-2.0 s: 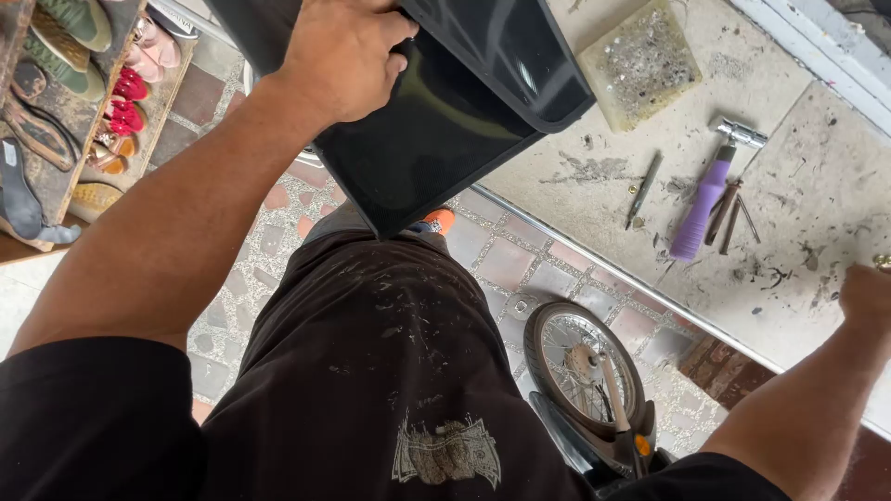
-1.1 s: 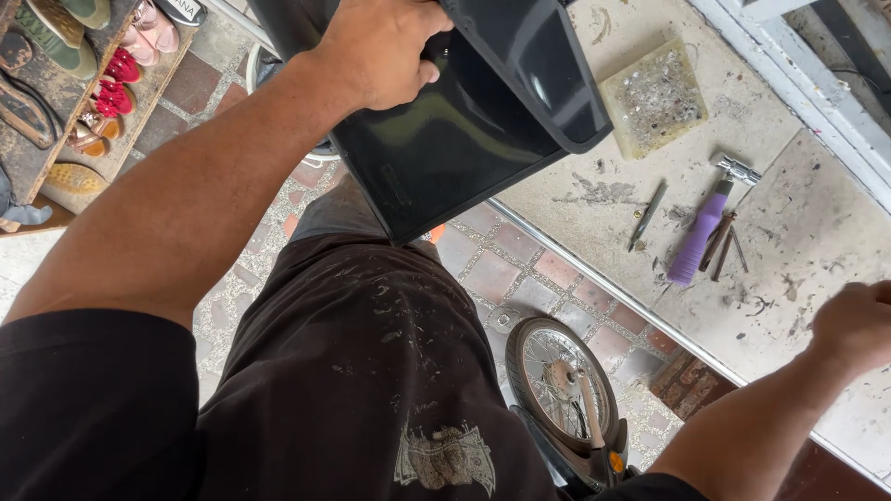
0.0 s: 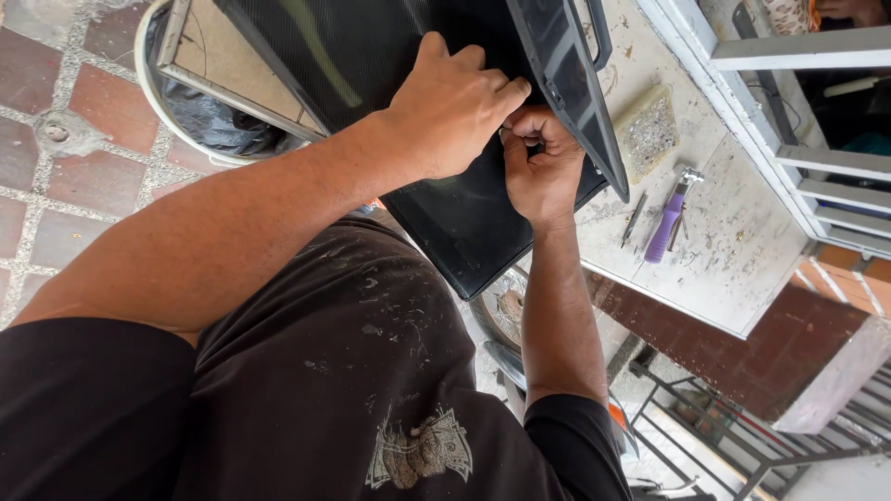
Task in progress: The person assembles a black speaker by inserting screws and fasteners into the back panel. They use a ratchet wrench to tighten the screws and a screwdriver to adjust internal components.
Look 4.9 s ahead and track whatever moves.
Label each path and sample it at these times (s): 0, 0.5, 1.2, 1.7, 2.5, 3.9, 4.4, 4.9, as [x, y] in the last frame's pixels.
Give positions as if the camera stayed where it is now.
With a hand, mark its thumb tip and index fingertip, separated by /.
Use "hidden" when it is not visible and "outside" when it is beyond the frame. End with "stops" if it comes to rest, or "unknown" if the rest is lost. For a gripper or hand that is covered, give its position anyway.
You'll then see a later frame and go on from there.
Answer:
black plastic briefcase: [432, 104] [429, 102] [430, 93] [447, 105] [469, 115] [491, 141] [475, 143] [452, 126]
left hand: [482, 121]/[510, 92] [483, 117]/[504, 92] [478, 119]/[514, 86] [473, 143]/[513, 90] [484, 151]/[487, 136] [480, 160]/[506, 135] [461, 147]/[490, 122] [434, 139]/[448, 102]
right hand: [510, 129]/[514, 141] [508, 137]/[508, 128] [519, 129]/[514, 103] [522, 144]/[524, 125] [532, 188]/[532, 185] [547, 240]/[539, 236] [677, 278]/[676, 274] [689, 257]/[690, 254]

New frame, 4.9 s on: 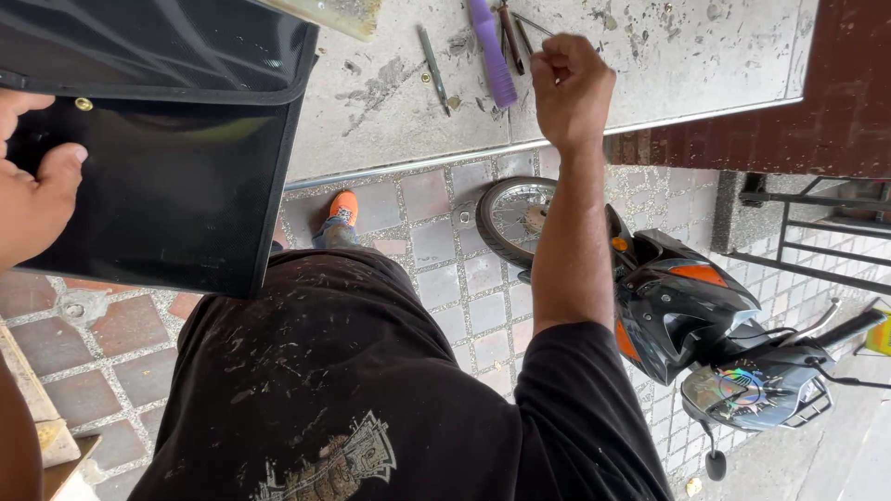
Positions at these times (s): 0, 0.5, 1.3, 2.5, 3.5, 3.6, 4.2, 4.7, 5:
black plastic briefcase: [91, 118] [53, 134] [11, 147] outside outside outside outside outside outside
purple-handled hammer: [486, 35] [486, 35] [486, 35] [486, 35] outside [377, 28] [26, 118] [30, 90] [64, 105]
thick metal setting punch: [511, 39] [519, 25] outside hidden outside [4, 80] outside outside outside
left hand: [73, 147]/[46, 98] [86, 136]/[27, 59] [64, 129]/outside [22, 70]/[29, 71] [24, 75]/[15, 98] [25, 73]/[20, 96] [21, 84]/[12, 103] [5, 77]/[10, 99] outside/[9, 99]
right hand: [542, 57]/[539, 54] [522, 31]/outside [3, 105]/outside [76, 117]/[54, 88] outside [371, 56]/[358, 39] [91, 149]/[36, 92] [119, 143]/[11, 88] [103, 155]/[75, 127]

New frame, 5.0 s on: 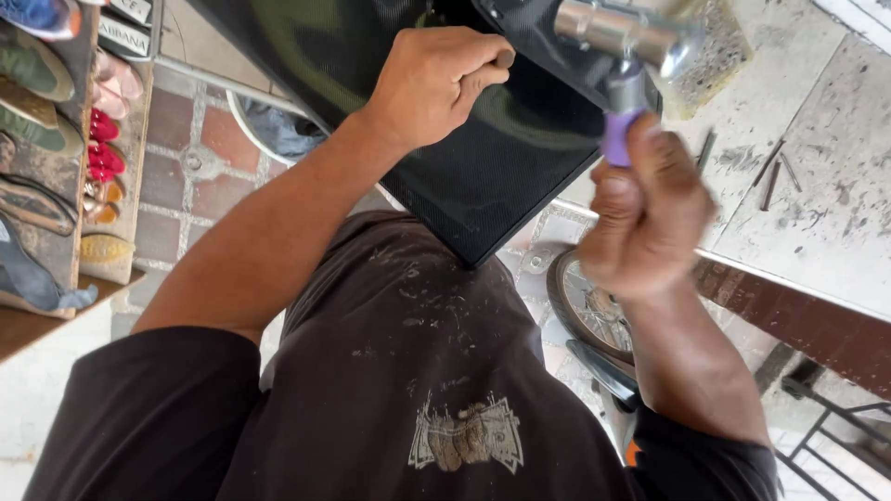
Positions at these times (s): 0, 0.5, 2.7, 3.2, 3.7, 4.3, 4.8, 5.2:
black plastic briefcase: [425, 81] [427, 83] hidden hidden hidden [448, 95] [416, 63] [408, 57]
purple-handled hammer: [622, 136] [634, 121] [744, 114] stops
right hand: [602, 171]/[589, 142] [609, 152]/[593, 136] [847, 213]/[854, 203] outside [800, 192]/[803, 187] [696, 165]/[697, 169] [677, 166]/[670, 179] [671, 190]/[665, 169]

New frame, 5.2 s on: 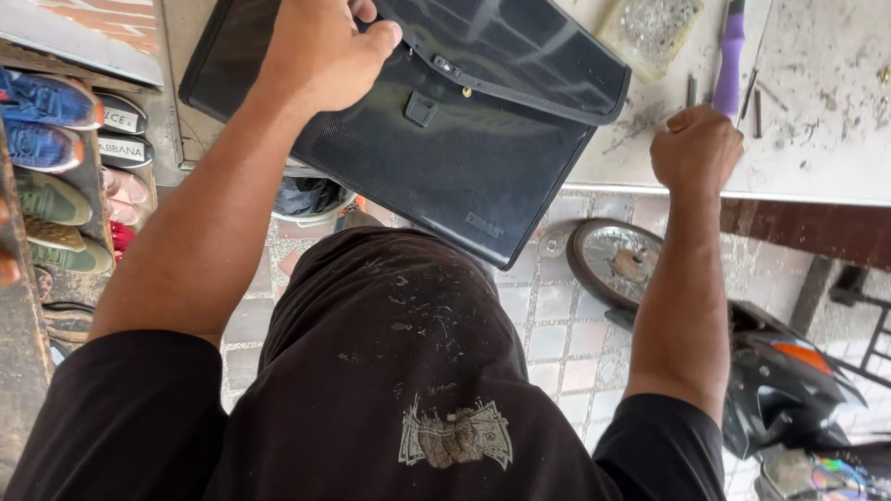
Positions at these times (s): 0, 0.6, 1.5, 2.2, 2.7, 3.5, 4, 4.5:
black plastic briefcase: [418, 100] [413, 93] [404, 98] [418, 96] [391, 90] [382, 95] [381, 92] [390, 88]
thick metal setting punch: hidden hidden hidden hidden hidden hidden outside [351, 21]
left hand: [392, 29]/[364, 31] [358, 23]/[345, 20] [353, 17]/[325, 25] [364, 7]/[359, 2] [387, 41]/outside [389, 46]/outside [349, 35]/outside [342, 42]/outside
right hand: [680, 143]/[669, 125] [678, 142]/[688, 117] [642, 184]/[634, 170] [567, 182]/[555, 190] [431, 53]/[410, 64] [389, 42]/[384, 55] [401, 46]/[389, 39] [414, 44]/[386, 16]

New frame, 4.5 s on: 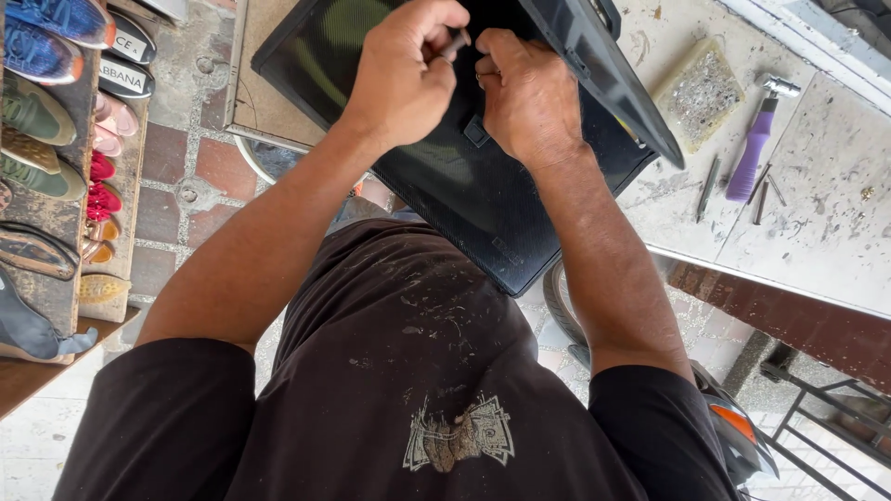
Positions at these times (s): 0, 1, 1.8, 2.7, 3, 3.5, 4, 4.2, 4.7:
black plastic briefcase: [466, 114] [472, 114] [476, 120] [491, 117] [491, 118] [491, 117] [494, 120] [488, 106] [485, 123]
thick metal setting punch: [452, 46] [460, 52] [483, 76] [485, 44] [492, 38] [502, 46] [517, 58] stops
left hand: [436, 62]/[465, 24] [463, 64]/[469, 65] [474, 79]/[470, 80] [490, 61]/[507, 44] [499, 56]/[509, 46] [505, 64]/[512, 55] [516, 68]/[516, 63] [518, 58]/[518, 68] [512, 60]/[501, 75]
right hand: [497, 78]/[481, 47] [510, 89]/[503, 46] [521, 90]/[508, 61] [521, 107]/[515, 52] [521, 110]/[514, 57] [523, 111]/[511, 58] [524, 161]/[524, 118] [695, 175]/[682, 171] [768, 146]/[777, 130]

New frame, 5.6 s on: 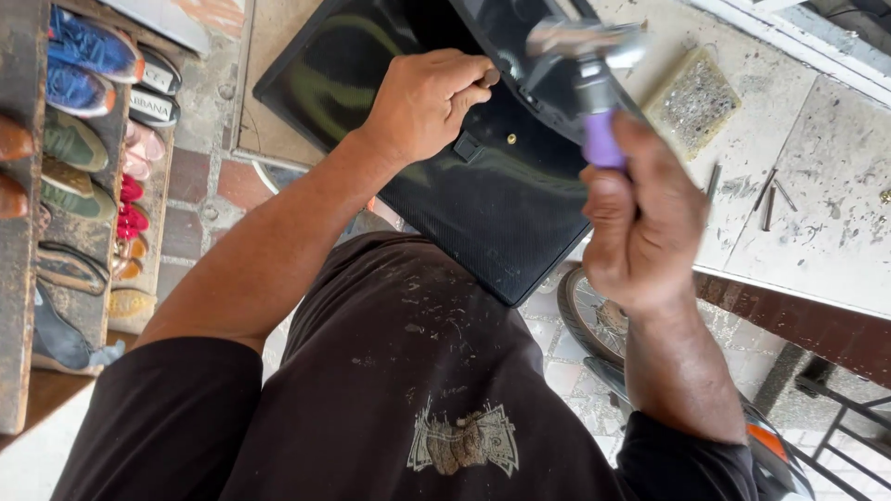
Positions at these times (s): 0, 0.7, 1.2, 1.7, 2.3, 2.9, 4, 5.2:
black plastic briefcase: [466, 132] [463, 137] [464, 136] [465, 134] [469, 128] [468, 133] [475, 139] [592, 142]
purple-handled hammer: [603, 139] [620, 141] [587, 131] [567, 134] [567, 138] [699, 274] [780, 298] [837, 191]
thick metal setting punch: [487, 79] [486, 85] [488, 84] [489, 79] [491, 79] [432, 69] [495, 145] [776, 135]
left hand: [490, 87]/[486, 90] [486, 87]/[487, 87] [488, 88]/[482, 93] [489, 87]/[487, 87] [486, 83]/[486, 86] [442, 84]/[432, 82] [496, 159]/[511, 142] [740, 130]/[766, 136]
right hand: [597, 177]/[596, 135] [598, 167]/[597, 123] [570, 162]/[576, 121] [566, 165]/[577, 124] [573, 174]/[573, 138] [682, 297]/[705, 278] [769, 315]/[779, 299] [858, 260]/[866, 252]

